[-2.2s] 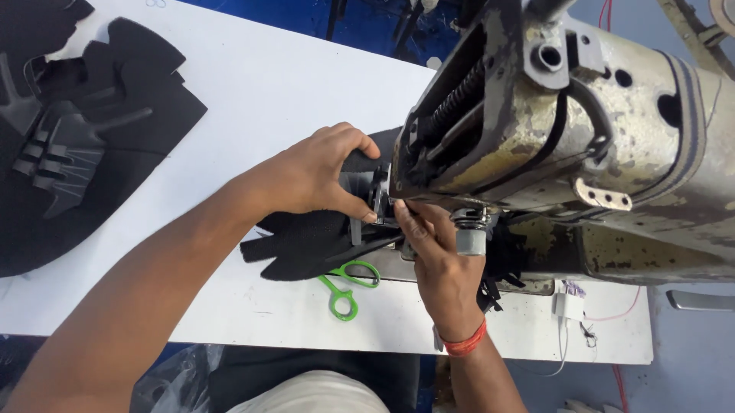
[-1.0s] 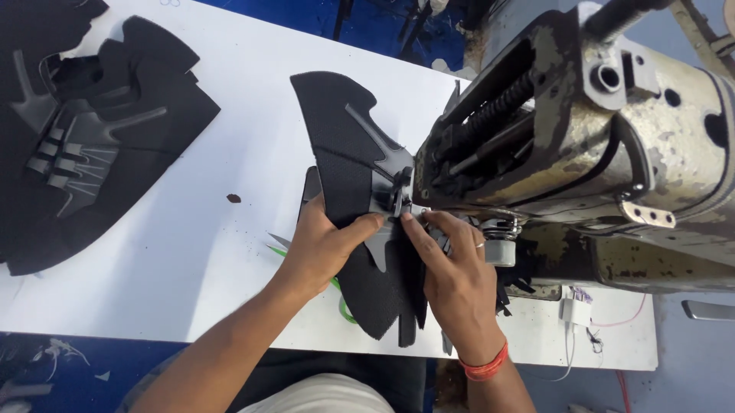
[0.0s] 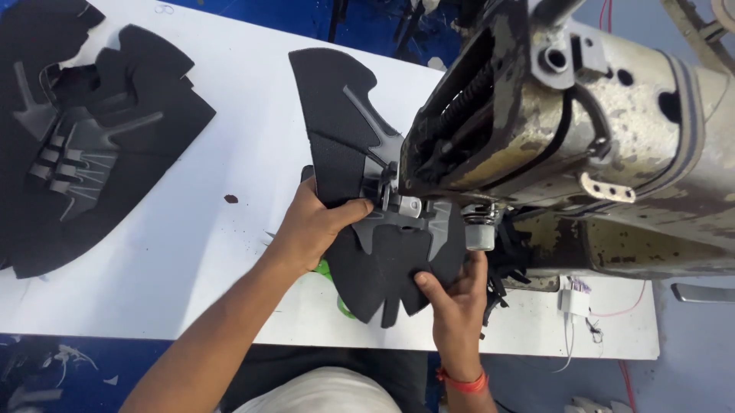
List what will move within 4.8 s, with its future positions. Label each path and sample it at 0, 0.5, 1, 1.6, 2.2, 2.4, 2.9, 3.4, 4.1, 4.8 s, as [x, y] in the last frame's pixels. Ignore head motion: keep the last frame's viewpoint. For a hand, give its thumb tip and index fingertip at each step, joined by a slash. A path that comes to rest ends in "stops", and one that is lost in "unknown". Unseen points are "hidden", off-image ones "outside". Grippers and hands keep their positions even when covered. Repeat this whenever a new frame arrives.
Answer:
black shoe upper with gray overlays: [379, 212] [372, 206] [330, 218] [354, 181] [363, 204] [367, 203] [355, 212] [369, 205] [357, 206] [357, 208]
left hand: [369, 205]/[370, 196] [350, 186]/[351, 179] [372, 245]/[374, 238] [364, 194]/[365, 180] [379, 176]/[364, 153] [390, 167]/[382, 150] [397, 167]/[407, 154] [368, 201]/[358, 158] [367, 230]/[360, 174] [357, 208]/[358, 178]
right hand: [420, 274]/[450, 239] [451, 258]/[517, 211] [441, 247]/[395, 212] [411, 247]/[385, 221] [394, 260]/[378, 223] [391, 258]/[376, 217] [382, 255]/[373, 213] [428, 239]/[426, 226] [389, 226]/[388, 212] [388, 233]/[383, 216]

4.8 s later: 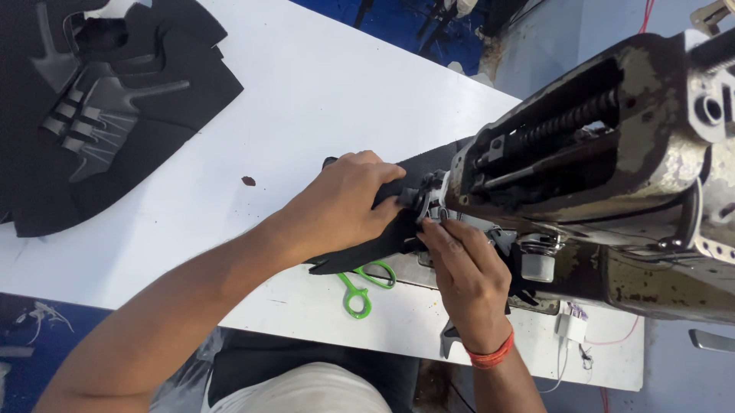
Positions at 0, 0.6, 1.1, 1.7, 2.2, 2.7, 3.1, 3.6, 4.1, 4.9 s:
left hand: [396, 207]/[399, 175] [411, 220]/[396, 176] [404, 220]/[393, 181] [413, 223]/[390, 183] [407, 220]/[393, 185] [410, 223]/[390, 185] [411, 226]/[389, 183] [412, 219]/[402, 163] [413, 223]/[410, 157] [410, 211]/[418, 127]
right hand: [425, 237]/[426, 220] [422, 231]/[428, 225] [424, 241]/[421, 223] [447, 241]/[455, 227] [426, 244]/[423, 224] [457, 235]/[461, 221] [435, 236]/[438, 215] [429, 235]/[434, 217] [438, 232]/[442, 212] [401, 271]/[372, 262]

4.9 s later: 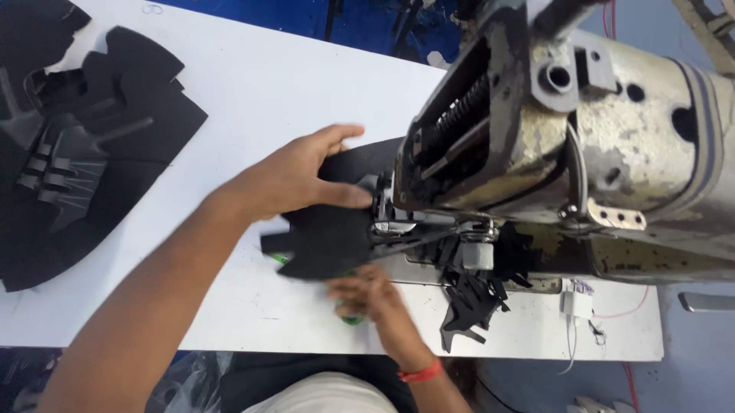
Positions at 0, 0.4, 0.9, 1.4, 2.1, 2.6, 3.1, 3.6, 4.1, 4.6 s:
black shoe upper with gray overlays: [350, 216] [367, 210] [361, 202] [357, 194] [377, 199] [335, 198] [342, 187] [384, 195] [389, 213] [385, 206]
left hand: [367, 214]/[366, 129] [359, 220]/[360, 218] [360, 222]/[356, 228] [367, 222]/[365, 216] [354, 199]/[339, 197] [386, 237]/[384, 240] [383, 226]/[372, 222] [371, 219]/[379, 178] [384, 231]/[380, 183] [381, 228]/[378, 169]
right hand: [379, 273]/[353, 268] [457, 234]/[484, 220] [420, 237]/[390, 209] [419, 222]/[390, 198] [439, 272]/[469, 250] [480, 211]/[485, 184] [459, 218]/[463, 207] [426, 274]/[433, 247] [429, 269]/[466, 227] [428, 260]/[443, 228]

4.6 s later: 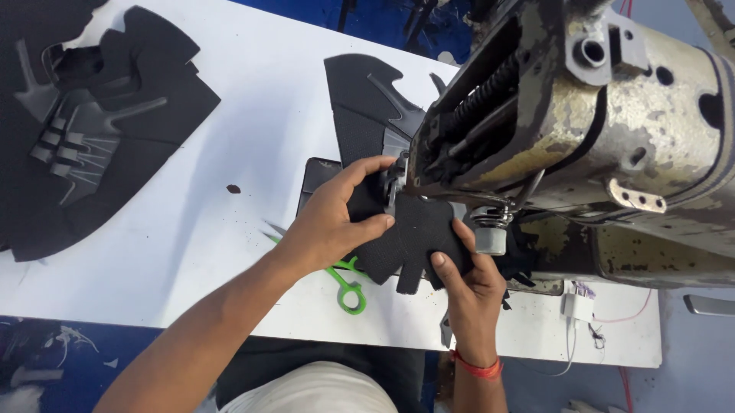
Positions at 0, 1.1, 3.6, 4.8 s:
black shoe upper with gray overlays: [396, 201] [344, 157] stops
black shoe upper with gray markings: [90, 138] [90, 138] [88, 133] [285, 315]
gray pronged overlay piece: hidden hidden [396, 315] [399, 330]
left hand: [393, 221]/[392, 162] [368, 215]/[355, 166] [94, 131]/outside [227, 305]/[245, 280]
right hand: [438, 257]/[454, 225] [459, 225]/[450, 224] [419, 321]/[428, 295] [423, 325]/[417, 317]

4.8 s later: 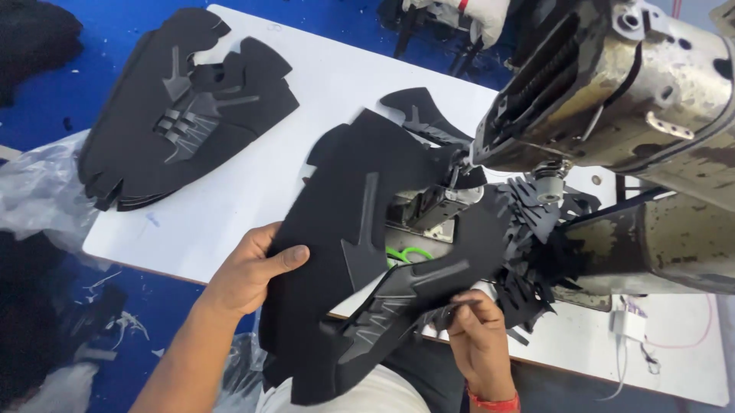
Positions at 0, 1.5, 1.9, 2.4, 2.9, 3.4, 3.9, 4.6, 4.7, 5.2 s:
black shoe upper with gray markings: [362, 252] [377, 255] [443, 295] [449, 299] [448, 285] [446, 282] stops
gray pronged overlay piece: [440, 315] [446, 331] [445, 329] [443, 326] [438, 302] [428, 300] stops
left hand: [305, 252]/[317, 240] [316, 281]/[327, 267] [442, 289]/[447, 257] [456, 288]/[445, 289] [436, 283]/[420, 284] [430, 288]/[409, 284] [432, 283]/[408, 278] [433, 285]/[407, 279] stops
right hand: [464, 312]/[458, 304] [477, 329]/[470, 321] [497, 410]/[492, 406] [466, 315]/[482, 282] [516, 305]/[519, 277] [485, 294]/[480, 268] [544, 297]/[508, 271] [500, 293]/[486, 276] [498, 295]/[484, 278] [458, 309]/[471, 289]

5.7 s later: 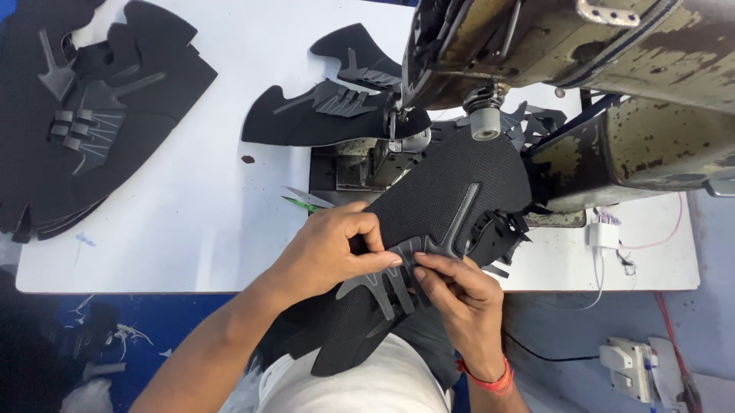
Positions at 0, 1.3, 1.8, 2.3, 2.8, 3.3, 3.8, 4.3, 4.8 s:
black shoe upper with gray markings: [385, 264] [346, 233] [336, 202] [335, 182] [337, 183] [345, 184] stops
gray pronged overlay piece: [393, 275] [357, 239] [350, 207] [355, 182] [358, 172] [370, 171] [370, 159] [372, 159] [374, 153]
left hand: [394, 264]/[365, 256] [369, 208]/[362, 208] [364, 180]/[360, 181] [368, 161]/[366, 160] [368, 146]/[373, 138] [380, 167]/[364, 108] [378, 174]/[361, 106] [368, 160]/[361, 103] [385, 164]/[361, 105]
right hand: [421, 277]/[418, 259] [387, 254]/[389, 234] [379, 224]/[382, 203] [390, 192]/[388, 174] [401, 180]/[404, 173] [403, 168]/[399, 140] [393, 182]/[392, 161] [396, 176]/[393, 162] [395, 173]/[390, 167]

